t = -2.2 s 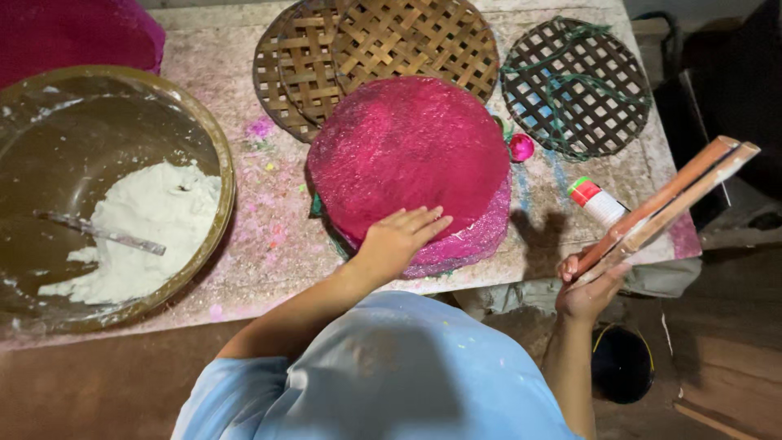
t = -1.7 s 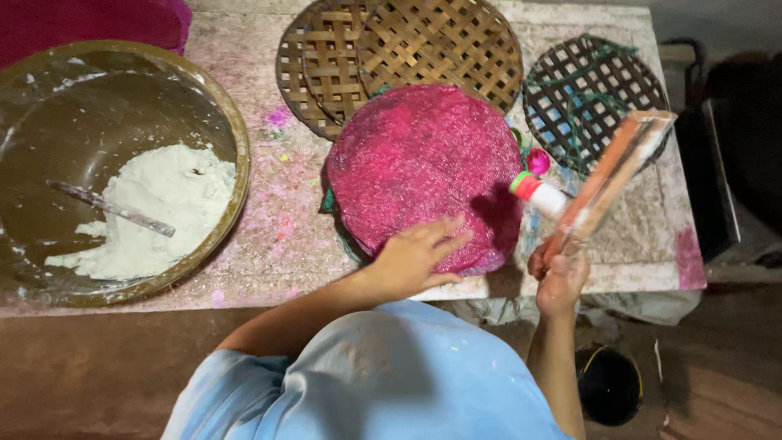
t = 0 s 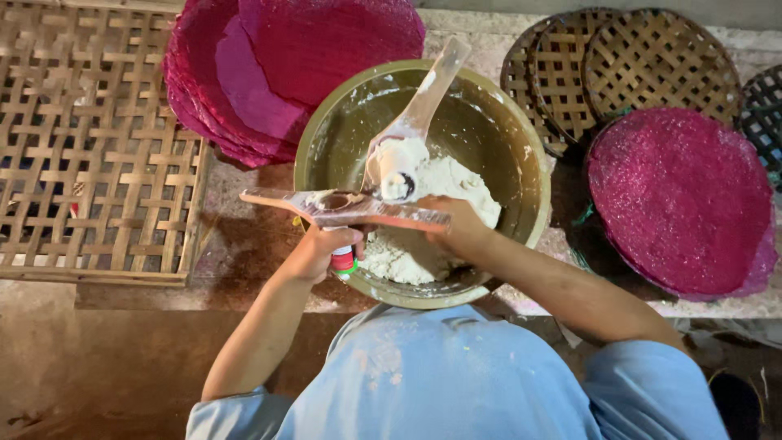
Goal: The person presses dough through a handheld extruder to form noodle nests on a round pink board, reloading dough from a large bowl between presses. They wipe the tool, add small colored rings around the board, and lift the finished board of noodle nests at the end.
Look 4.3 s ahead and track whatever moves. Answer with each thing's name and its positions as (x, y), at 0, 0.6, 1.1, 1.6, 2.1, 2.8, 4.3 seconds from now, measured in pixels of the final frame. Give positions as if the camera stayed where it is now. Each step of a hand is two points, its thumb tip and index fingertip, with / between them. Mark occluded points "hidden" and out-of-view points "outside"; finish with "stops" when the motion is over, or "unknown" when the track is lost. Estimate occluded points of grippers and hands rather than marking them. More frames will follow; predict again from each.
wooden dough press: (367, 196) (375, 180) (403, 144) (426, 160) (399, 120) (345, 129) (412, 175)
flat dough spatula: hidden (477, 140) (477, 171) (463, 176) (448, 181) hidden hidden
left hand: (356, 235)/(368, 219) (363, 225)/(378, 203) (422, 188)/(424, 169) (434, 202)/(432, 191) (391, 150)/(361, 85) (357, 146)/(339, 114) (417, 211)/(415, 166)
right hand: (436, 203)/(421, 198) (531, 174)/(508, 140) (485, 199)/(482, 170) (481, 197)/(474, 172) (460, 206)/(453, 179) (433, 243)/(411, 224) (470, 201)/(460, 186)

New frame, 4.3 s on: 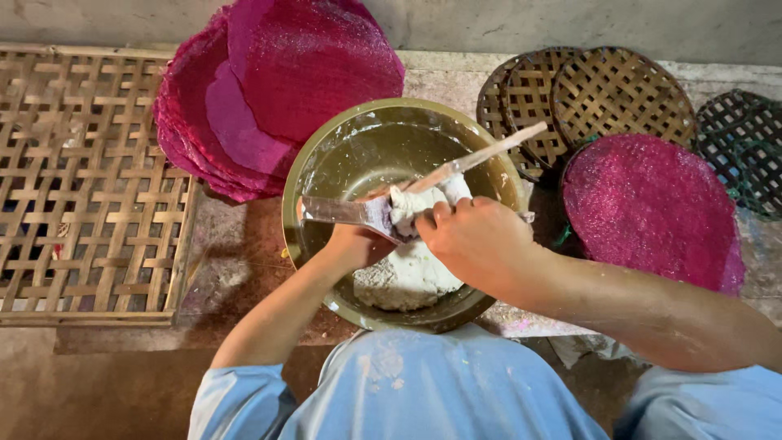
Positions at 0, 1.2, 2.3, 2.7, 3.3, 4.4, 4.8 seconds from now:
wooden dough press: (397, 205) (357, 189) (351, 160) (299, 134) (410, 260) (743, 271) (680, 225)
flat dough spatula: hidden (442, 186) (423, 193) (398, 256) (415, 287) stops
left hand: (403, 239)/(400, 197) (377, 213)/(362, 163) (366, 181)/(342, 137) (327, 168)/(310, 139) (411, 291)/(413, 255) (682, 204)/(704, 184) (603, 165)/(615, 160)
right hand: (452, 229)/(442, 215) (504, 210)/(479, 193) (435, 222)/(424, 193) (426, 270)/(401, 244) (484, 270)/(489, 221) outside/(716, 317) (729, 244)/(708, 284)

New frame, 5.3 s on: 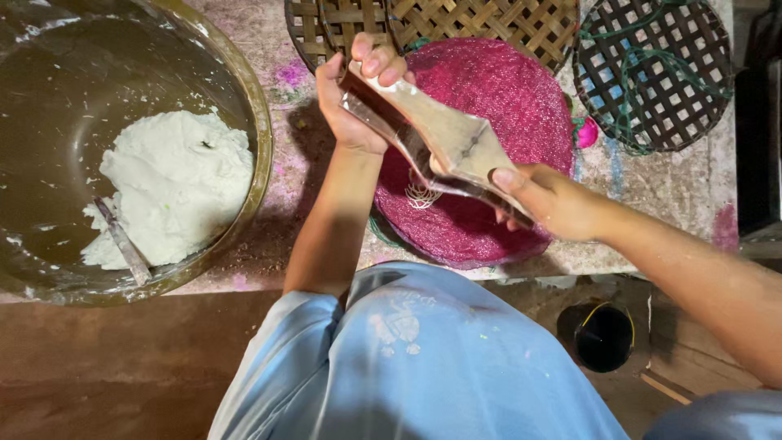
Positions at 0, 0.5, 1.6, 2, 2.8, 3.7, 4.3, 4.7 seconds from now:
wooden dough press: (450, 149) (466, 140) (438, 98) (437, 87) (449, 78) (458, 41) (453, 46) (472, 27)
left hand: (341, 62)/(360, 66) (373, 62)/(419, 73) (316, 7)/(353, 27) (315, 8)/(349, 29) (395, 53)/(433, 84) outside outside outside
right hand: (506, 173)/(505, 216) (524, 167)/(516, 203) (495, 126)/(496, 166) (486, 110)/(498, 148) (504, 99)/(503, 131) (510, 67)/(511, 105) (500, 62)/(505, 101) (521, 47)/(519, 77)

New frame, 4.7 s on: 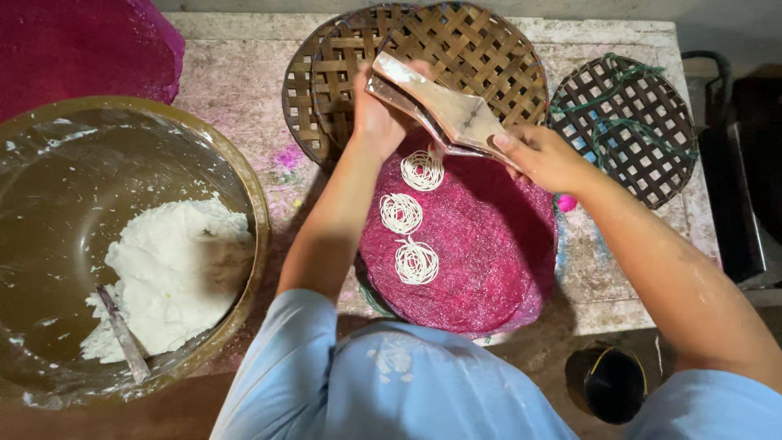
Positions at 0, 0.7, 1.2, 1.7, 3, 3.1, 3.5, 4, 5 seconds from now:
wooden dough press: (450, 120) (479, 125) (480, 125) (497, 121) (437, 215) (359, 289) (136, 420) (102, 294) outside
left hand: (377, 61)/(413, 66) (405, 77)/(435, 78) (402, 35)/(425, 65) (411, 44)/(435, 67) (447, 253)/(463, 216) (388, 313)/(414, 280) (140, 398)/(188, 379) (71, 330)/(120, 312) (24, 281)/outside
right hand: (495, 136)/(496, 158) (529, 148)/(521, 178) (525, 138)/(523, 159) (536, 134)/(537, 154) (514, 290)/(536, 245) (460, 357)/(487, 283) (206, 438)/(246, 409) (175, 243)/(132, 242) (180, 333)/(173, 317)

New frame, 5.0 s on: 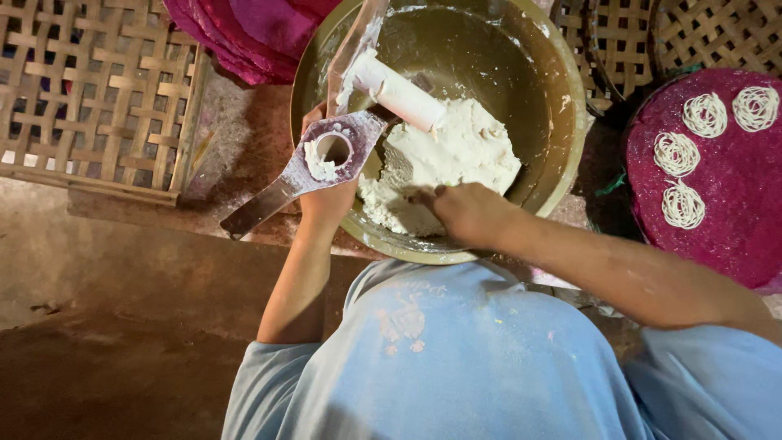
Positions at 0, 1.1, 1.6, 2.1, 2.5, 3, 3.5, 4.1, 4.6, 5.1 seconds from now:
wooden dough press: (342, 122) (396, 125) (329, 93) (353, 104) (401, 133) (391, 117) (392, 111) (420, 99) (386, 47) (331, 39)
flat dough spatula: (422, 198) (514, 133) (481, 165) (458, 236) (519, 192) (518, 139) (520, 131) (461, 125) (436, 126) (435, 151)
left hand: (362, 138)/(340, 105) (421, 149)/(416, 105) (354, 129)/(348, 96) (370, 121)/(352, 78) (400, 143)/(374, 87) (398, 154)/(396, 123) (397, 137)/(404, 81) (414, 108)/(427, 50) (372, 63)/(348, 9) (355, 50)/outside
right hand: (441, 222)/(430, 207) (527, 139)/(521, 137) (513, 183)/(489, 161) (493, 253)/(465, 235) (535, 193)/(518, 192) (539, 155)/(516, 147) (544, 156)/(532, 133) (487, 148)/(464, 116) (450, 154)/(436, 108) (450, 166)/(435, 137)

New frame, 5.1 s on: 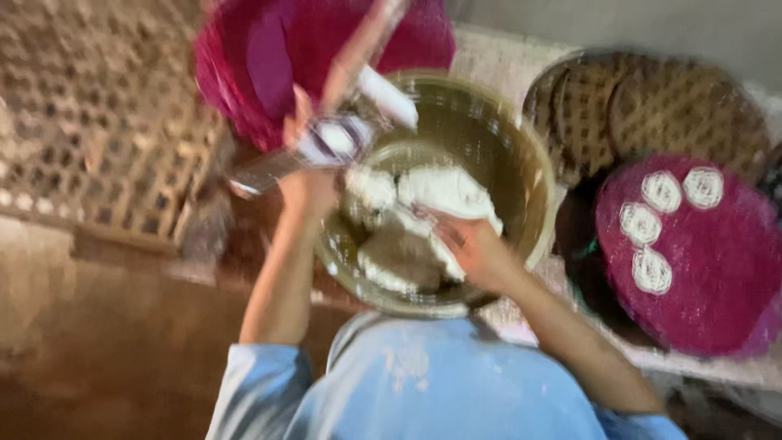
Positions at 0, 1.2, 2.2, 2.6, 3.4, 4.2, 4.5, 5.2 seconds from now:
wooden dough press: (336, 122) (453, 199) (728, 275) outside (738, 276) (722, 269) (716, 253) (721, 258)
round pink mesh sheet: (690, 254) (690, 254) (690, 254) (642, 245) (725, 254) stops
flat dough spatula: (422, 218) hidden (420, 270) stops
left hand: (355, 131)/(304, 86) (418, 252)/(432, 231) (656, 295)/(658, 238) (557, 254)/(546, 225) (671, 174)/(707, 179) (643, 170)/(666, 182) (655, 160)/(690, 179) (654, 228)/(661, 214)
right hand: (435, 231)/(422, 205) (545, 165)/(557, 69) outside/(722, 318) outside outside/(740, 351) (770, 306)/(748, 349) (767, 297)/(746, 327) outside/(739, 332)

